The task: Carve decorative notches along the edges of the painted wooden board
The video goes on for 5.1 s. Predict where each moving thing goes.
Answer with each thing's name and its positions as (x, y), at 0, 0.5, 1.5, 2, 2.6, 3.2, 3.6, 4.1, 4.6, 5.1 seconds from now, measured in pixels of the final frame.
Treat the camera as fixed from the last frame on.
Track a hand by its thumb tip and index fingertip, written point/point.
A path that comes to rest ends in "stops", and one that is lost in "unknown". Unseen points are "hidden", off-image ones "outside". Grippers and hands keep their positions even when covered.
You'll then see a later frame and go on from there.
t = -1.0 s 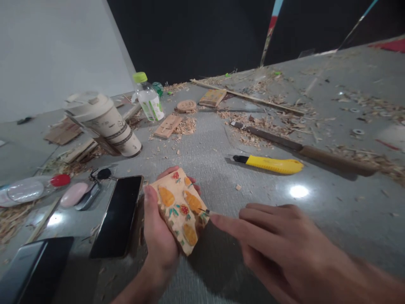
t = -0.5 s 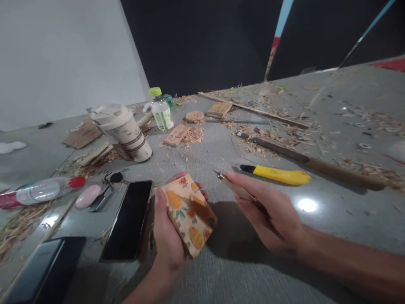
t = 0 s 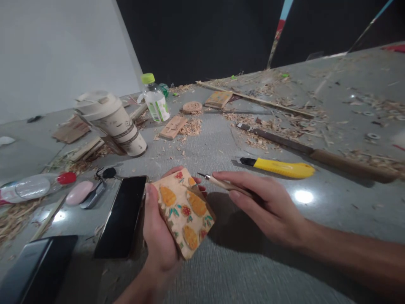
small wooden-handled carving knife: (223, 184) (222, 184) (205, 214) (204, 216) (205, 218) (211, 228) (212, 222) (208, 223) (209, 216) (210, 225)
left hand: (152, 180)/(174, 166) (155, 175)/(175, 166) (154, 176)/(173, 166) (164, 178)/(179, 168) (160, 183)/(178, 172) (165, 180)/(175, 170) (164, 179)/(176, 170) (158, 174)/(177, 165) (149, 179)/(178, 163) (153, 181)/(180, 162)
right hand: (230, 190)/(211, 177) (227, 187)/(209, 179) (224, 222)/(199, 212) (224, 225)/(196, 216) (227, 228)/(200, 219) (231, 235)/(204, 229) (229, 229)/(202, 220) (227, 231)/(202, 224) (224, 220)/(203, 211) (224, 227)/(201, 218)

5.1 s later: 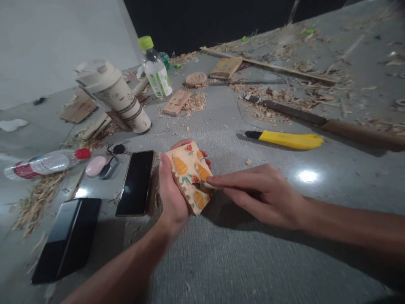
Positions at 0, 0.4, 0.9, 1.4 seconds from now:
small wooden-handled carving knife: (213, 187) (219, 187) (215, 195) (215, 194)
right hand: (226, 188)/(205, 181) (228, 188)/(207, 184) (226, 195)/(204, 192) (223, 196)/(203, 191)

